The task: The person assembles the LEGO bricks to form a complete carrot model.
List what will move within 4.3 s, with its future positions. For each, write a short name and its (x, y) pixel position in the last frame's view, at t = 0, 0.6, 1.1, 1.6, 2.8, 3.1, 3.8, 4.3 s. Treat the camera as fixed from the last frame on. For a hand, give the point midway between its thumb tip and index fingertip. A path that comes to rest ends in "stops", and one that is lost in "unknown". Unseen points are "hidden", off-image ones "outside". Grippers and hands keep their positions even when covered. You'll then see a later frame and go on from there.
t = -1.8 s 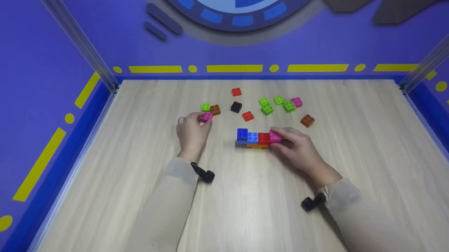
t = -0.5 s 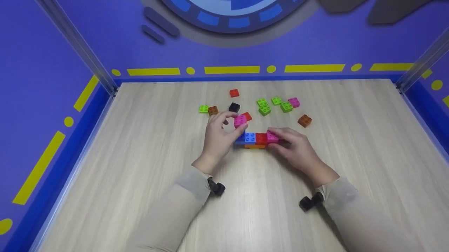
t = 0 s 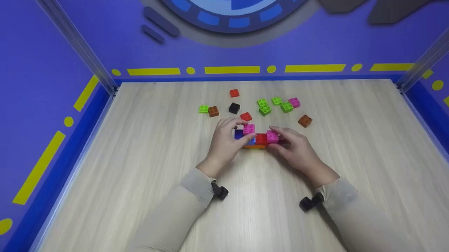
right hand: (272, 140) (272, 140) (271, 140) (271, 141) (277, 132) (289, 125) (307, 123) (304, 120)

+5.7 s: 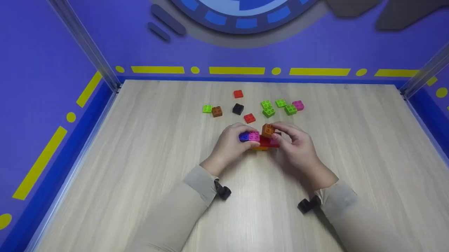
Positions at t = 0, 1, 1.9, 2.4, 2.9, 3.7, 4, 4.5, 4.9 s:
left hand: (260, 140) (260, 140) (259, 140) (259, 140) (260, 141) (220, 111) (220, 111) (223, 117) (224, 118)
right hand: (274, 133) (270, 137) (267, 138) (266, 138) (274, 140) stops

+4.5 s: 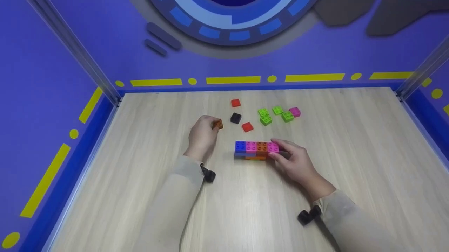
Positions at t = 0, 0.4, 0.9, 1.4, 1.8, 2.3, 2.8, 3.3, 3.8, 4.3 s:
brown LEGO brick: (218, 124) (220, 126) (226, 128) (235, 134) (241, 139) (245, 142) stops
left hand: (221, 127) (222, 128) (230, 131) (238, 137) (246, 142) (249, 144) stops

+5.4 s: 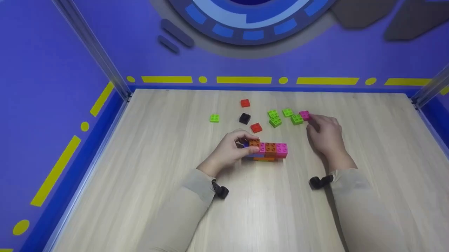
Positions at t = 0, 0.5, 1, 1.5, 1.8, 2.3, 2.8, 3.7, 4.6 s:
pink LEGO brick: (304, 115) (305, 115) (307, 118) (310, 117) (308, 119) (289, 133) (279, 144) stops
right hand: (311, 122) (311, 124) (308, 123) (310, 120) (308, 121) (290, 135) (280, 145) stops

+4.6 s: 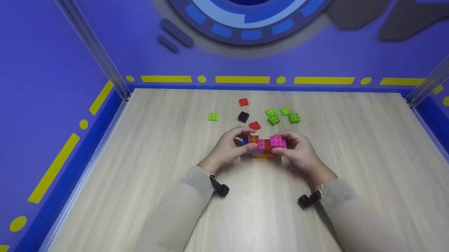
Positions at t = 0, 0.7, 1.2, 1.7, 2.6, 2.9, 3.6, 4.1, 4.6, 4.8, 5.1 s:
black LEGO brick: (243, 116) (243, 116) (243, 116) (244, 117) (244, 115) (246, 115) (256, 121) (262, 129) (264, 135) stops
left hand: (258, 141) (237, 115) (242, 119) (244, 117) (248, 117) (250, 116) (260, 123) (267, 131) (269, 138) stops

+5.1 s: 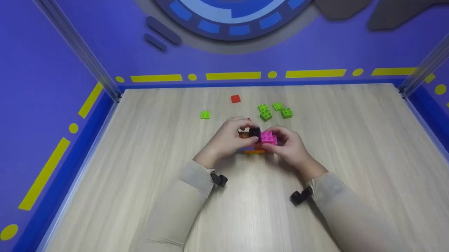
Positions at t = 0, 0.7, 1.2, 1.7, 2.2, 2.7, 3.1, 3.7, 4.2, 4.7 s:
left hand: (260, 137) (261, 138) (260, 140) (261, 140) (259, 140) (259, 141) (259, 129) (264, 113) (265, 116) (267, 122)

